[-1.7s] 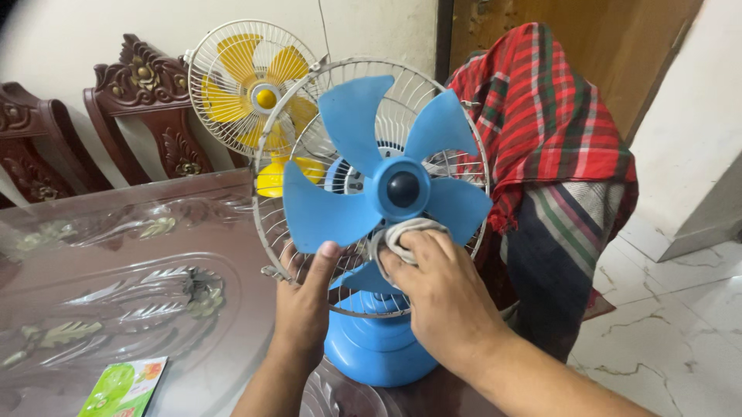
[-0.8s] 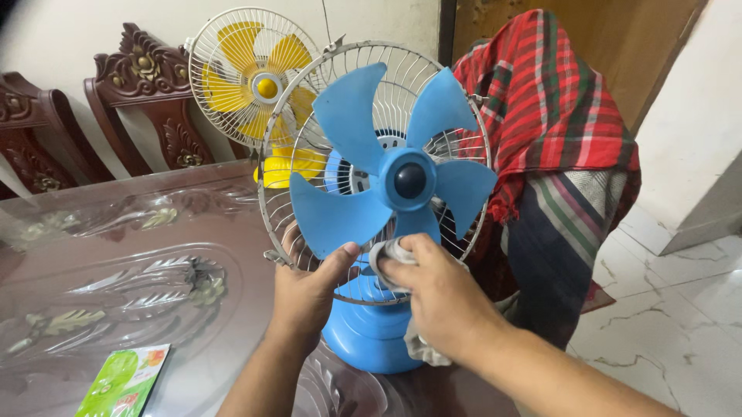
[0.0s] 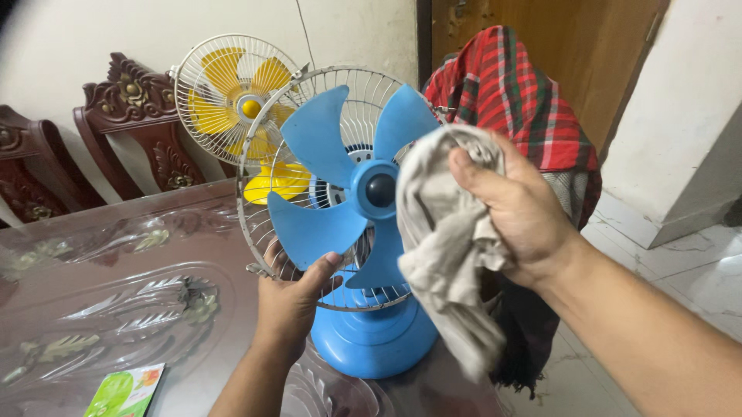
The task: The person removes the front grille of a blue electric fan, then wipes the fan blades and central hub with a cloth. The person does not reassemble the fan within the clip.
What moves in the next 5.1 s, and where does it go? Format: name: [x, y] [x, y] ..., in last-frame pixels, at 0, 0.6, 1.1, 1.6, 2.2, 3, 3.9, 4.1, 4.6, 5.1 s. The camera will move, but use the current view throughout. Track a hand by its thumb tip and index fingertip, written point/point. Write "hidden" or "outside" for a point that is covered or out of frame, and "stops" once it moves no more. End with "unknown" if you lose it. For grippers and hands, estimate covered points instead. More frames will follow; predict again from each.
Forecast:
blue electric table fan: [364, 210] [369, 207] [371, 213] [371, 210] [369, 201] [371, 210] [385, 207] [378, 205] [366, 208] [352, 215]
light grey cleaning cloth: [450, 237] [342, 242] [373, 271] [380, 303] [345, 227] [382, 261] [414, 291] [416, 298] [430, 308] [353, 219]
left hand: [332, 256]/[302, 229] [339, 278]/[312, 229] [313, 251]/[304, 226] [327, 261]/[304, 227] [352, 291]/[320, 226] [284, 265]/[304, 225] [304, 232]/[292, 185] [296, 234]/[281, 191] [294, 246]/[276, 200] [292, 252]/[276, 199]
right hand: [445, 167]/[430, 158] [370, 277]/[319, 241] [394, 303]/[345, 262] [409, 318]/[354, 297] [361, 277]/[323, 227] [393, 305]/[361, 270] [435, 312]/[395, 290] [437, 303]/[395, 282] [439, 283]/[397, 276] [355, 226]/[319, 178]

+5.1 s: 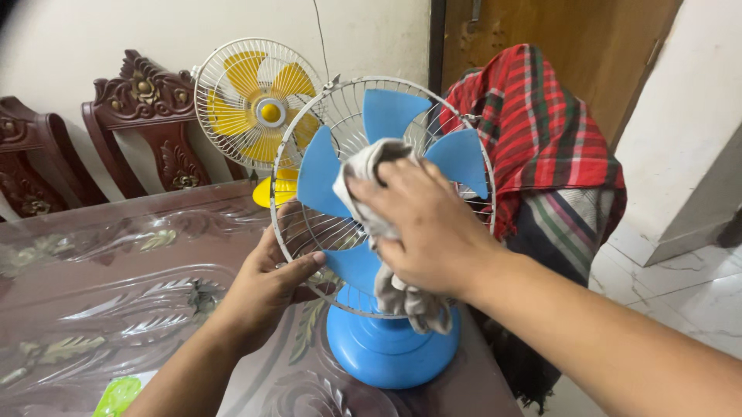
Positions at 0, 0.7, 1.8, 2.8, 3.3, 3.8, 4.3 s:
blue electric table fan: [377, 222] [388, 217] [386, 208] [381, 214] stops
light grey cleaning cloth: [388, 226] [392, 219] [393, 277] [422, 270] [440, 259] [420, 243] [418, 255]
left hand: [318, 257]/[299, 204] [321, 262]/[315, 197] [318, 232]/[292, 184] [316, 226]/[295, 182] [320, 234]/[290, 184] stops
right hand: [389, 234]/[356, 184] [376, 240]/[368, 235] [336, 305]/[304, 293] [400, 205]/[413, 188] [415, 201]/[395, 185] [418, 170]/[422, 152] [402, 205]/[397, 188]

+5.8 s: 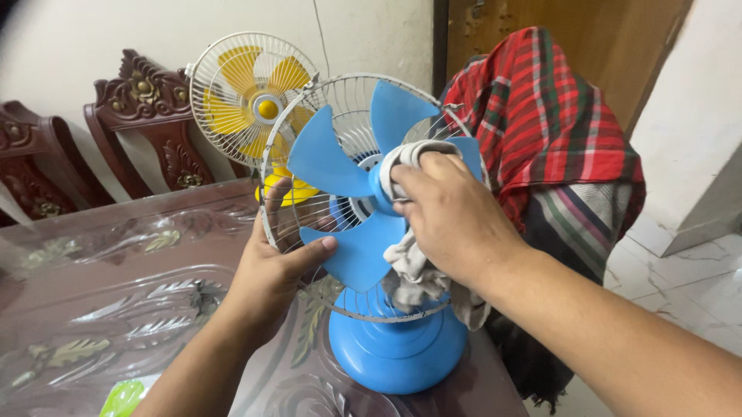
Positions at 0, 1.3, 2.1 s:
left hand: [330, 244]/[289, 184] [327, 240]/[293, 183] [306, 222]/[288, 189]
right hand: [409, 200]/[397, 181] [417, 201]/[393, 193] [413, 217]/[395, 204]

